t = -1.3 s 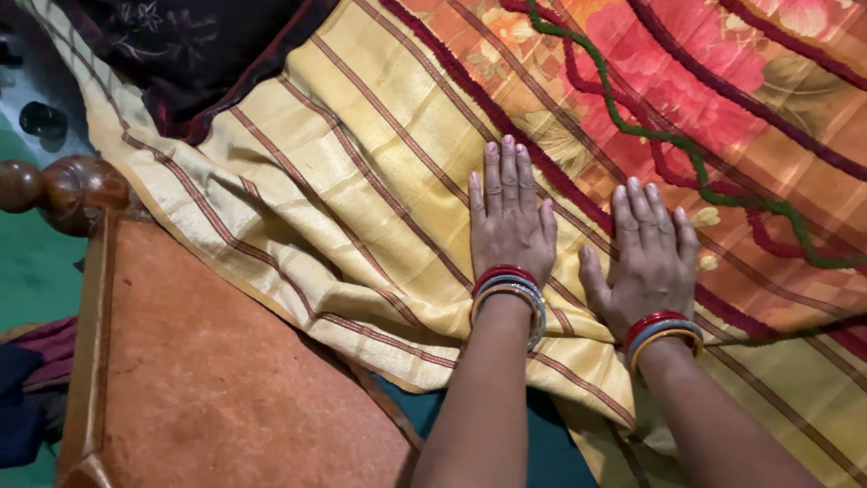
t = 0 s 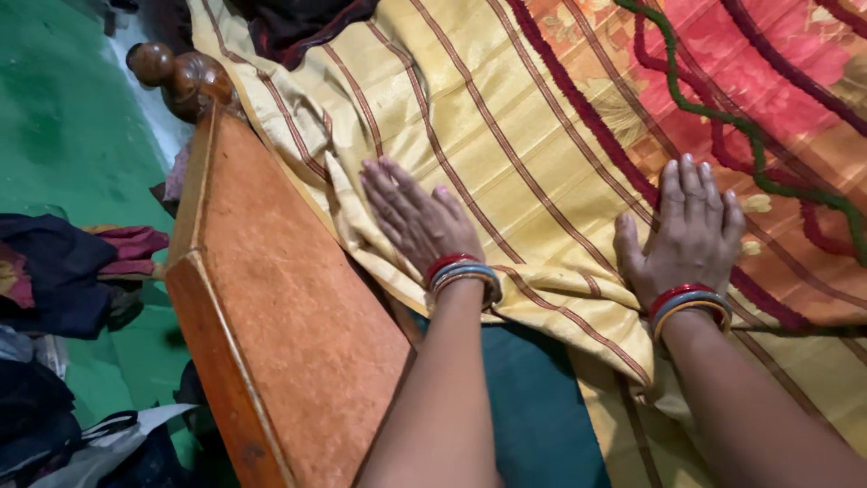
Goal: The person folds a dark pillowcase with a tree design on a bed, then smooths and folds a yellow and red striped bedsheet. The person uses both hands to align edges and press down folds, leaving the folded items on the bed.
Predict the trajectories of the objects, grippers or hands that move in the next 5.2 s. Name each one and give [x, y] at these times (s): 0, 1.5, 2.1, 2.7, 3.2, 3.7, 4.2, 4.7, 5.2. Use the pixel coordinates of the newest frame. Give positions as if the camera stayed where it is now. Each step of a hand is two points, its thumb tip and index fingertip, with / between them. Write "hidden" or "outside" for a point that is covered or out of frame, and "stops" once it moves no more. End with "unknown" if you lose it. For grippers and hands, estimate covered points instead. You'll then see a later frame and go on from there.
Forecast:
yellow and red striped floral bedsheet: [583, 163] [611, 165] [650, 191] [675, 209] [686, 235] [637, 221] [614, 199] [576, 184] [572, 175]
left hand: [439, 184]/[374, 157] [474, 231]/[438, 181] [516, 254]/[489, 207] [561, 250]/[576, 230] [568, 257]/[562, 233] [458, 292]/[439, 274] [399, 227]/[332, 205] [358, 192]/[262, 202] [347, 189]/[286, 198]
right hand: [627, 214]/[676, 163] [619, 211]/[678, 149] [597, 312]/[602, 299] [678, 265]/[668, 255] [581, 341]/[618, 294] [522, 393]/[529, 385] [507, 288]/[521, 218] [500, 264]/[503, 216] [497, 252]/[500, 214]

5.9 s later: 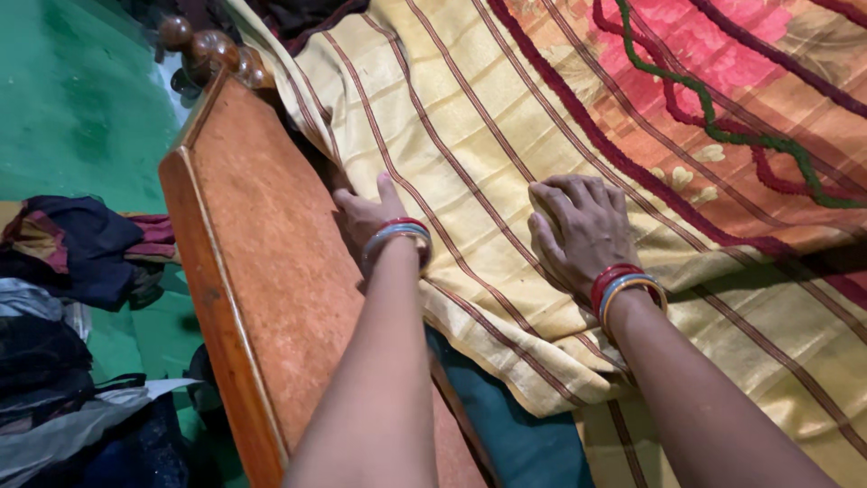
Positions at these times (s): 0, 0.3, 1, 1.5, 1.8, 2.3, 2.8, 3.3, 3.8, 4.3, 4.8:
yellow and red striped floral bedsheet: [603, 156] [603, 156] [602, 151] [625, 173] [633, 182] [624, 178] [608, 163] [597, 168] [598, 170] [590, 171] [601, 170]
left hand: [385, 179]/[346, 186] [412, 192]/[351, 205] [401, 194]/[365, 211] [427, 213]/[394, 219] [429, 216]/[408, 219] [427, 224]/[396, 229] [412, 223]/[360, 234] [414, 224]/[398, 249] [369, 190]/[345, 198] [376, 192]/[386, 194] [409, 188]/[377, 130]
right hand: [534, 220]/[535, 187] [535, 219]/[536, 189] [522, 244]/[527, 189] [512, 333]/[517, 302] [519, 360]/[520, 332] [520, 337]/[525, 301] [559, 277]/[566, 213] [563, 259]/[564, 214] [566, 262]/[566, 222] stops

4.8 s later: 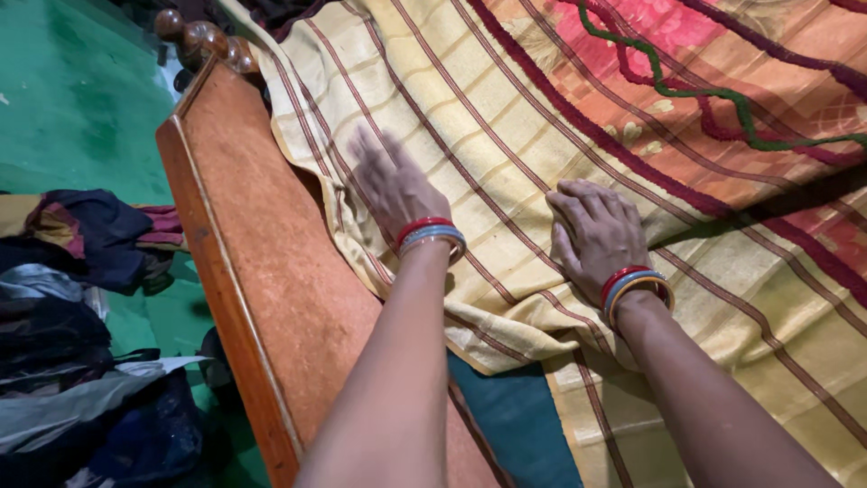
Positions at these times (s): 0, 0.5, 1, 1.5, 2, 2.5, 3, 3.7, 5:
yellow and red striped floral bedsheet: [583, 146] [584, 152] [584, 150] [567, 149] [556, 152] [573, 156] [566, 160] [570, 155] [582, 160]
left hand: [408, 179]/[375, 127] [402, 166]/[324, 185] [394, 171]/[326, 181] [405, 170]/[319, 190] [366, 183]/[312, 199] [357, 141]/[280, 155] [356, 115]/[276, 148] [419, 195]/[344, 217] [402, 208]/[356, 225]
right hand: [554, 231]/[551, 197] [549, 230]/[546, 196] [548, 227]/[545, 197] [544, 226]/[540, 194] [546, 230]/[538, 201] [539, 199]/[550, 182] [516, 219]/[529, 162] [525, 206]/[533, 158] [528, 220]/[538, 162]

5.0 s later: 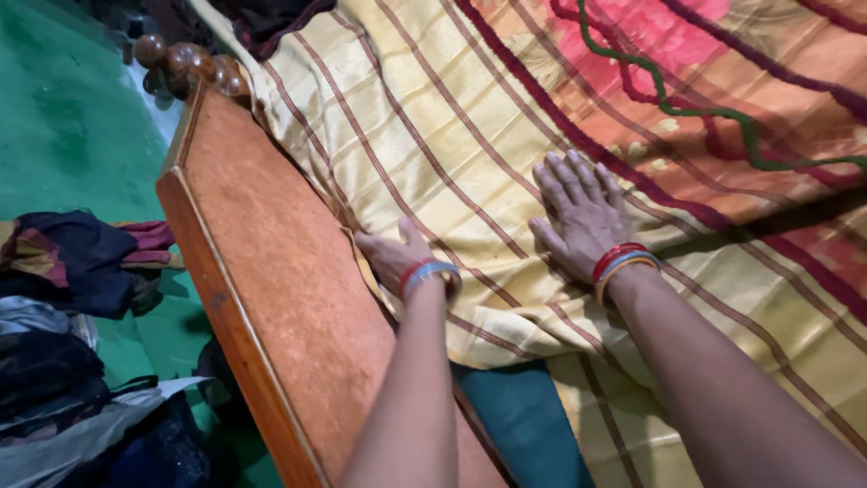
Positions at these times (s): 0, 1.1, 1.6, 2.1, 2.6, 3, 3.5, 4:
yellow and red striped floral bedsheet: [583, 160] [580, 139] [564, 138] [575, 137] [572, 144] [561, 152] [550, 155] [543, 143]
left hand: [405, 215]/[359, 233] [436, 229]/[374, 188] [415, 207]/[330, 211] [409, 188]/[315, 195] [406, 203]/[344, 200] [402, 197]/[346, 192] [401, 187]/[344, 178] [396, 187]/[336, 179]
right hand: [532, 222]/[539, 164] [526, 229]/[537, 167] [521, 232]/[527, 172] [517, 230]/[524, 169] [541, 243]/[541, 195] [574, 252]/[566, 209] [578, 245]/[572, 201] [575, 235]/[567, 193]

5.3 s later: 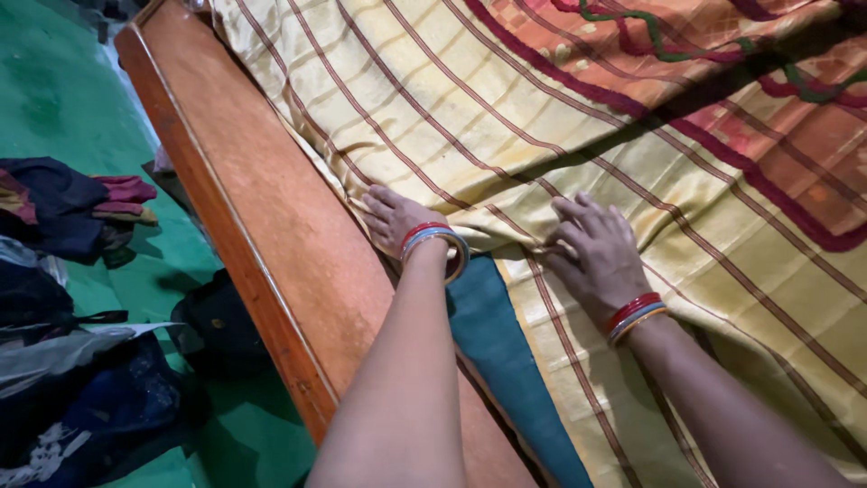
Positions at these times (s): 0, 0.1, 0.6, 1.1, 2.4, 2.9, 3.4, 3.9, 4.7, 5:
yellow and red striped floral bedsheet: [583, 136] [586, 138] [593, 143] [597, 147] [624, 200] [627, 187] [620, 171] [620, 172] stops
left hand: [420, 209]/[367, 186] [416, 207]/[369, 185] [425, 225]/[377, 194] [434, 226]/[374, 188] [430, 190]/[375, 163] [412, 166]/[349, 168] [454, 206]/[434, 159] [420, 209]/[369, 205] [390, 215]/[396, 225] [425, 207]/[364, 206]
right hand: [543, 259]/[554, 242] [555, 256]/[563, 249] [582, 240]/[601, 243] [543, 288]/[534, 252] [557, 378]/[528, 350] [583, 234]/[602, 175] [588, 226]/[602, 172] [595, 223]/[608, 169] stops

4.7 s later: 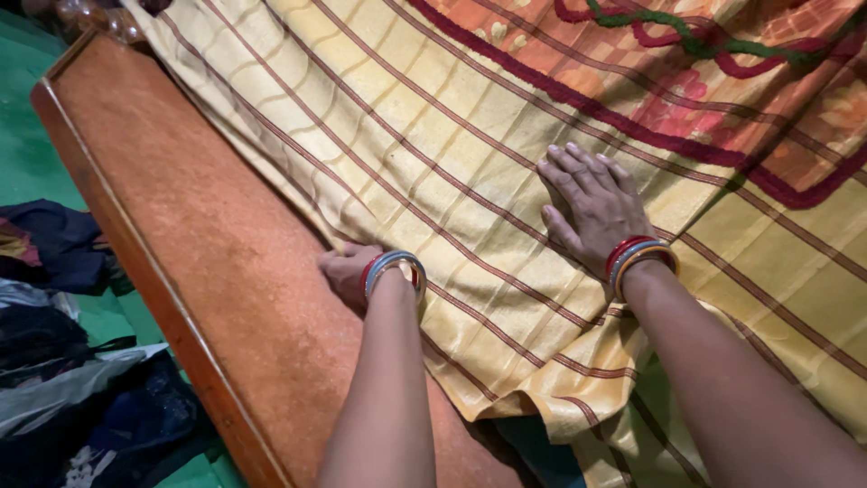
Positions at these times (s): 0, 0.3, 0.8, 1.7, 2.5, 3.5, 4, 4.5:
yellow and red striped floral bedsheet: [555, 156] [559, 159] [556, 157] [569, 142] [581, 130] [673, 86] [777, 23] outside
left hand: [340, 241]/[350, 249] [371, 227]/[308, 240] [391, 201]/[318, 217] [414, 196]/[341, 165] [400, 164]/[306, 157] outside outside outside
right hand: [544, 208]/[542, 158] [545, 208]/[543, 159] [551, 211]/[548, 162] [553, 205]/[553, 159] [564, 196]/[562, 158] outside outside outside

